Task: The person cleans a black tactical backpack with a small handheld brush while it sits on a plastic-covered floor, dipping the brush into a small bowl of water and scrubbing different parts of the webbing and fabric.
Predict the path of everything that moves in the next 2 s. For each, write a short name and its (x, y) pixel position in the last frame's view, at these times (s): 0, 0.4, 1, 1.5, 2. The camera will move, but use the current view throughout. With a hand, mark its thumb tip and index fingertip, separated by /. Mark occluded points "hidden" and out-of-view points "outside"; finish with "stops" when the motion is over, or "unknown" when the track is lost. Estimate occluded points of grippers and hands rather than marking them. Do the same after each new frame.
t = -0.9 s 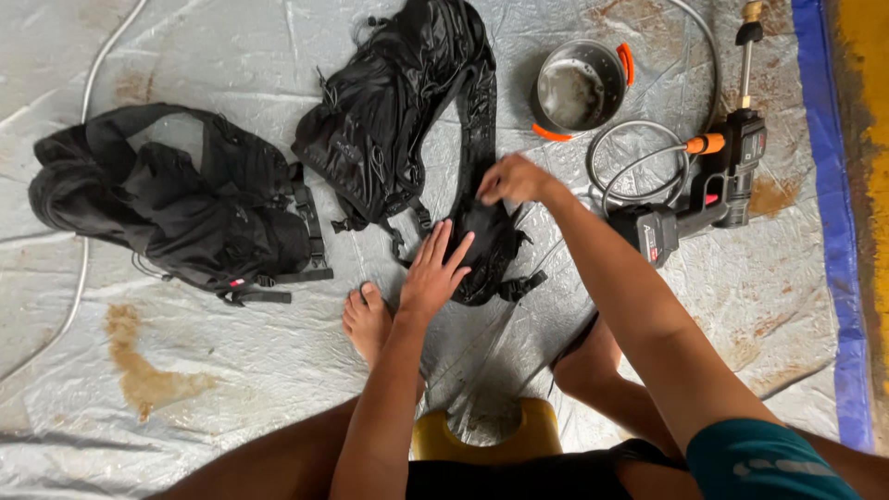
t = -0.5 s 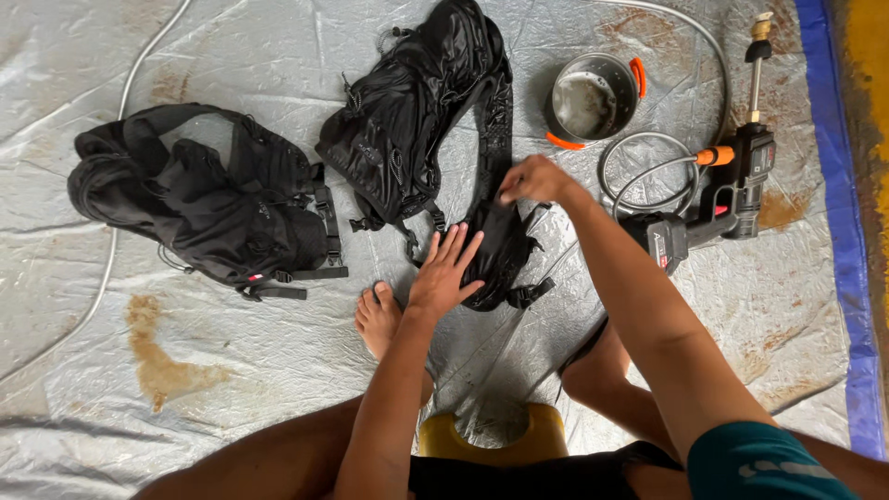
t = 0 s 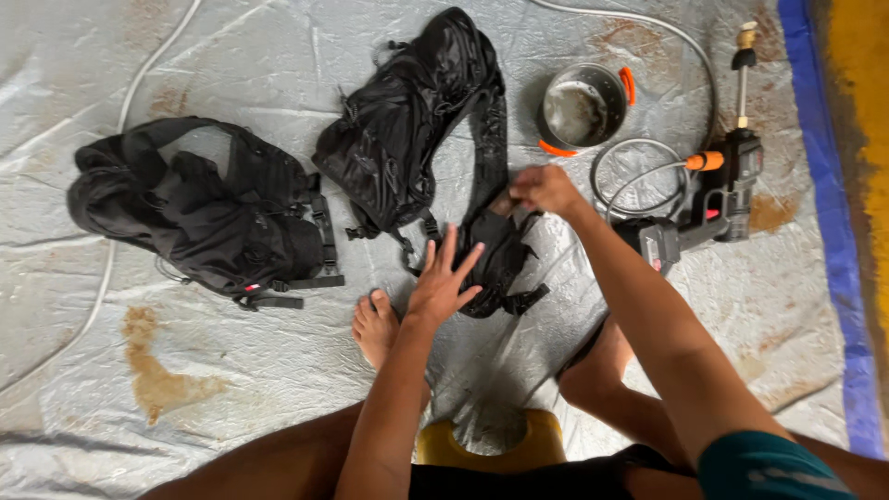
small dark handheld brush: (501, 207) (493, 214) (500, 220) (506, 223) (495, 263)
left hand: (478, 287)/(480, 245) (478, 288)/(489, 245) (481, 292)/(479, 237) (490, 230)/(503, 199) (483, 232)/(483, 220)
right hand: (513, 193)/(513, 188) (487, 208)/(479, 197) (499, 208)/(497, 196) (502, 226)/(509, 196) (490, 260)/(492, 214)

